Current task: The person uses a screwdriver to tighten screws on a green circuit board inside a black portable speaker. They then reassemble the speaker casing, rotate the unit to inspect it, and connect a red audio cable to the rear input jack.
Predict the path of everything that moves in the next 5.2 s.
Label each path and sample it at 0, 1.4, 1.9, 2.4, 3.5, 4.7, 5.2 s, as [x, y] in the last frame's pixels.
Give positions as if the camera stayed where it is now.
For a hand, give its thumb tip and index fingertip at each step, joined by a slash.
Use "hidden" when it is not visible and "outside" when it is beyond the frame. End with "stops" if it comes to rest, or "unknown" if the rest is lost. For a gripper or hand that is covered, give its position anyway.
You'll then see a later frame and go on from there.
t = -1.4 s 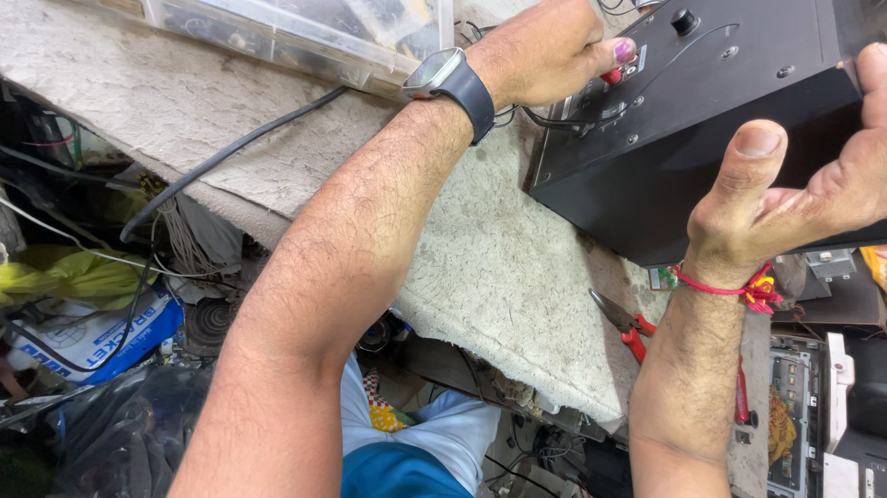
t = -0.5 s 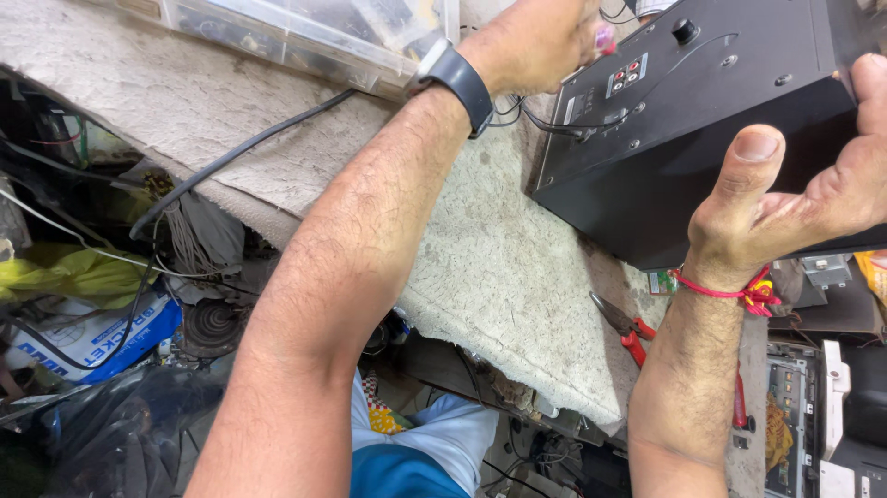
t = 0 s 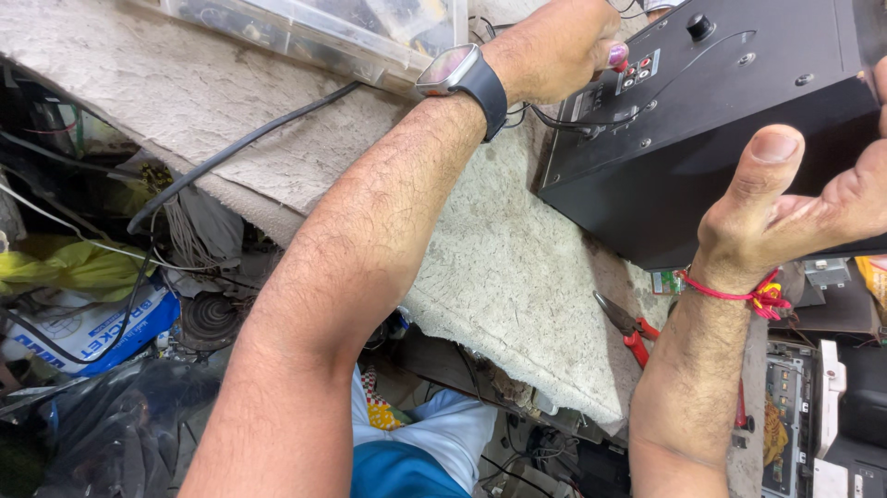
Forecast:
left hand: [624, 48]/[604, 48] [631, 17]/[614, 9] unknown

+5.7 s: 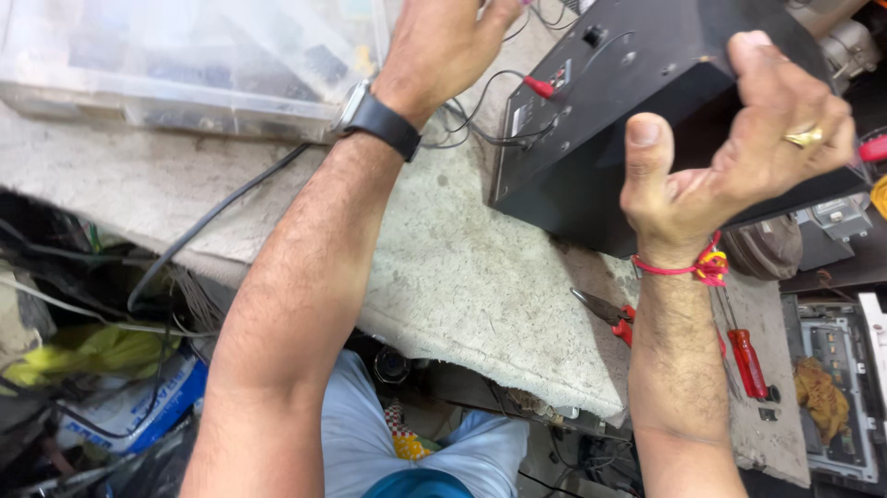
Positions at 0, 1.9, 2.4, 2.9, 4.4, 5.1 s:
black portable speaker: [658, 118] outside [713, 148] [738, 141] [758, 147] [736, 148]
red and black USB drive: [872, 149] [872, 149] [872, 149] [872, 149] [872, 149] [861, 182]
left hand: outside outside [702, 140]/[751, 54] [805, 162]/[835, 96] [758, 223]/[826, 109] [750, 223]/[806, 118]
right hand: [630, 127]/[737, 41] outside [780, 158]/[720, 140] [799, 149]/[693, 126] outside [884, 201]/[876, 152]

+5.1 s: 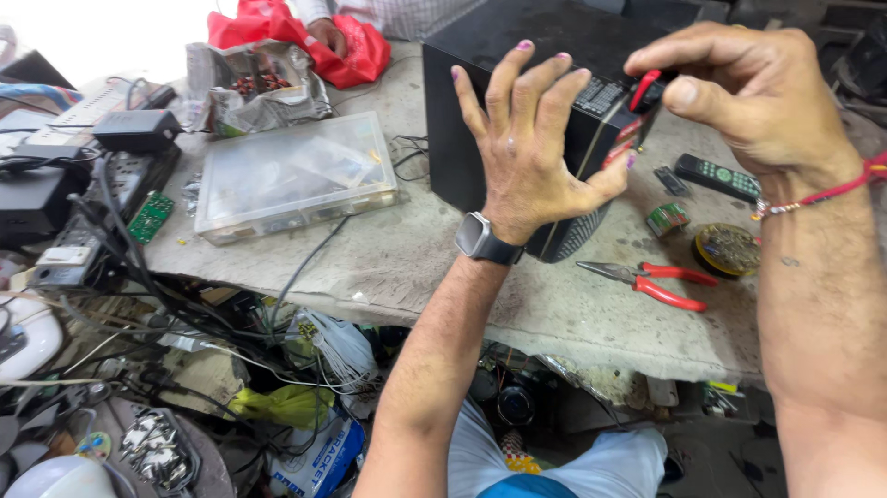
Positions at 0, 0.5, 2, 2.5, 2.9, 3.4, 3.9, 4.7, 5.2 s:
black portable speaker: [547, 118] [525, 111] [571, 95] [557, 97] [559, 100] [555, 97] [564, 96] [556, 93] [552, 97]
red and black USB drive: [646, 90] [636, 85] [637, 89] [631, 86] [726, 42] outside [814, 26] [761, 90] [754, 91]
right hand: [663, 94]/[649, 64] [639, 97]/[629, 65] [652, 149]/[667, 76] [643, 76]/[626, 85] unknown

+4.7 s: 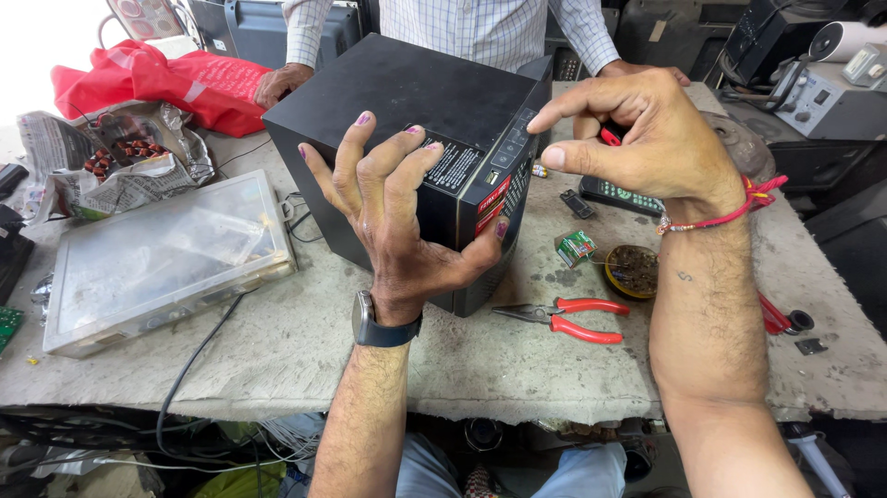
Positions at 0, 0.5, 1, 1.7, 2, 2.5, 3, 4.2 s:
black portable speaker: [413, 162] [411, 165] [409, 164] [408, 164] [409, 165] [410, 162] [407, 160] [433, 154]
red and black USB drive: [610, 136] [606, 136] [595, 143] [589, 149] [586, 153] [582, 162] [581, 159] [590, 132]
right hand: [546, 163]/[538, 128] [545, 163]/[539, 126] [534, 179]/[523, 139] [532, 190]/[517, 150] [528, 194]/[513, 152] [526, 214]/[510, 155] [527, 205]/[507, 149] [538, 145]/[528, 112]

